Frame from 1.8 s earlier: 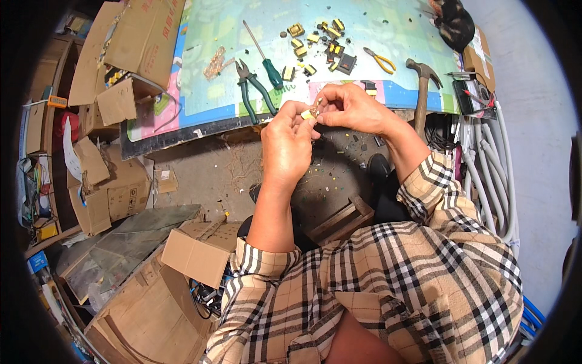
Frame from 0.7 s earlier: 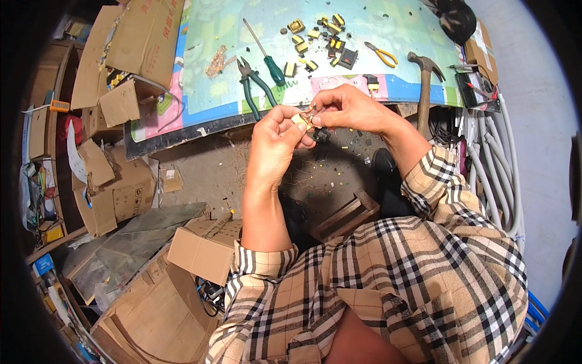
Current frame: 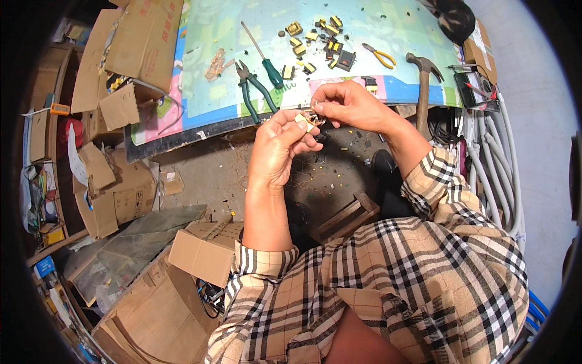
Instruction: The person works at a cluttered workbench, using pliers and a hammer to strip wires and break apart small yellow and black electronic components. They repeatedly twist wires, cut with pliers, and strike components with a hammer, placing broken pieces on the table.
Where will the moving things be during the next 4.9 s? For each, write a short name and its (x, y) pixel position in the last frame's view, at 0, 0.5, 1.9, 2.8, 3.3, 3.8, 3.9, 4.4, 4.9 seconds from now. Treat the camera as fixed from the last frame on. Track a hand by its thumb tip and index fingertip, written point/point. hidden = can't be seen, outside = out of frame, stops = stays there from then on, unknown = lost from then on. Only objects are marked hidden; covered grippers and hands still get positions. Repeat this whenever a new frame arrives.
small yellow transformer coil with copper wire: (306, 120) (313, 134) (306, 128) (362, 127) (385, 121) stops
claw hammer with wooden handle: (424, 89) (424, 89) (424, 89) (424, 89) (426, 98) (414, 132) (418, 130) (411, 138) (415, 142)
left hand: (303, 119)/(306, 115) (309, 117)/(311, 125) (297, 112)/(303, 118) (359, 124)/(361, 123) (385, 118)/(384, 117) stops
right hand: (316, 109)/(315, 113) (325, 106)/(322, 104) (319, 124)/(316, 122) (407, 111)/(419, 110) (414, 105)/(413, 107) (422, 165)/(430, 162) (423, 163)/(431, 159) (424, 168)/(431, 161) (429, 169)/(436, 162)

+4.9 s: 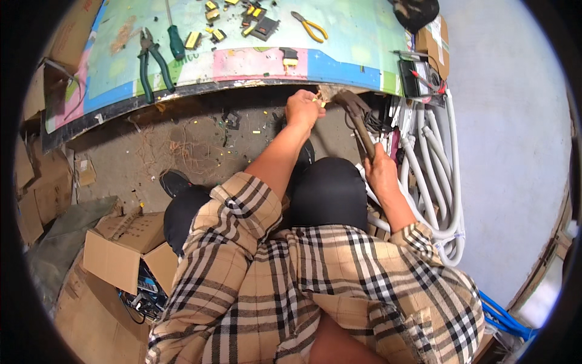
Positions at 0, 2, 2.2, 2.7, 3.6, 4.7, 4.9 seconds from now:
small yellow transformer coil with copper wire: (319, 101) (300, 81) (234, 60) (167, 31) (166, 43) (190, 47) (194, 45)
claw hammer with wooden handle: (362, 130) (368, 71) (383, 68) stops
yellow-handled pliers: (309, 25) (309, 25) (318, 23) (320, 14) (259, 22) (254, 44) (252, 46)
left hand: (319, 98)/(317, 96) (301, 85)/(301, 81) (231, 56)/(239, 46) (186, 14)/(183, 25) (163, 38)/(171, 26) (198, 47)/(203, 36) (191, 41)/(200, 39)
right hand: (367, 156)/(375, 149) (363, 80)/(377, 76) (319, 33)/(331, 22) (322, 12)/(321, 19) (252, 26)/(249, 45) (272, 66)/(260, 45) (270, 69)/(258, 49)

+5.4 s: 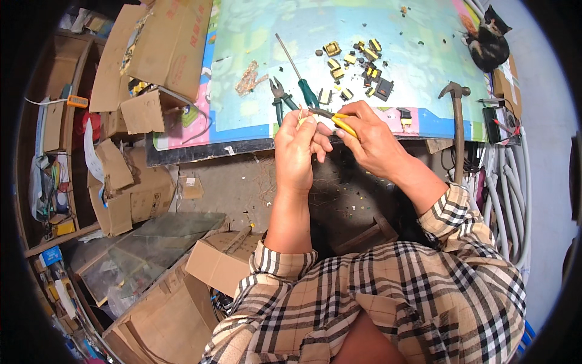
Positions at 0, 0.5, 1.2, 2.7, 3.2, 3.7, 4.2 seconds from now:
small yellow transformer coil with copper wire: (306, 116) (308, 119) (315, 117) hidden (319, 125) (315, 125) (323, 124)
yellow-handled pliers: (336, 119) (341, 122) (340, 118) (337, 129) (343, 120) (346, 116) (400, 73)
left hand: (311, 115)/(315, 118) (318, 115)/(321, 121) (316, 116)/(319, 119) (314, 120)/(316, 126) (315, 121)/(319, 125) (322, 123)/(321, 125) (328, 124)/(332, 120)
right hand: (343, 132)/(339, 121) (340, 130)/(341, 129) (342, 129)/(347, 119) (335, 135)/(345, 132) (338, 131)/(342, 129) (345, 128)/(350, 121) (396, 86)/(405, 81)

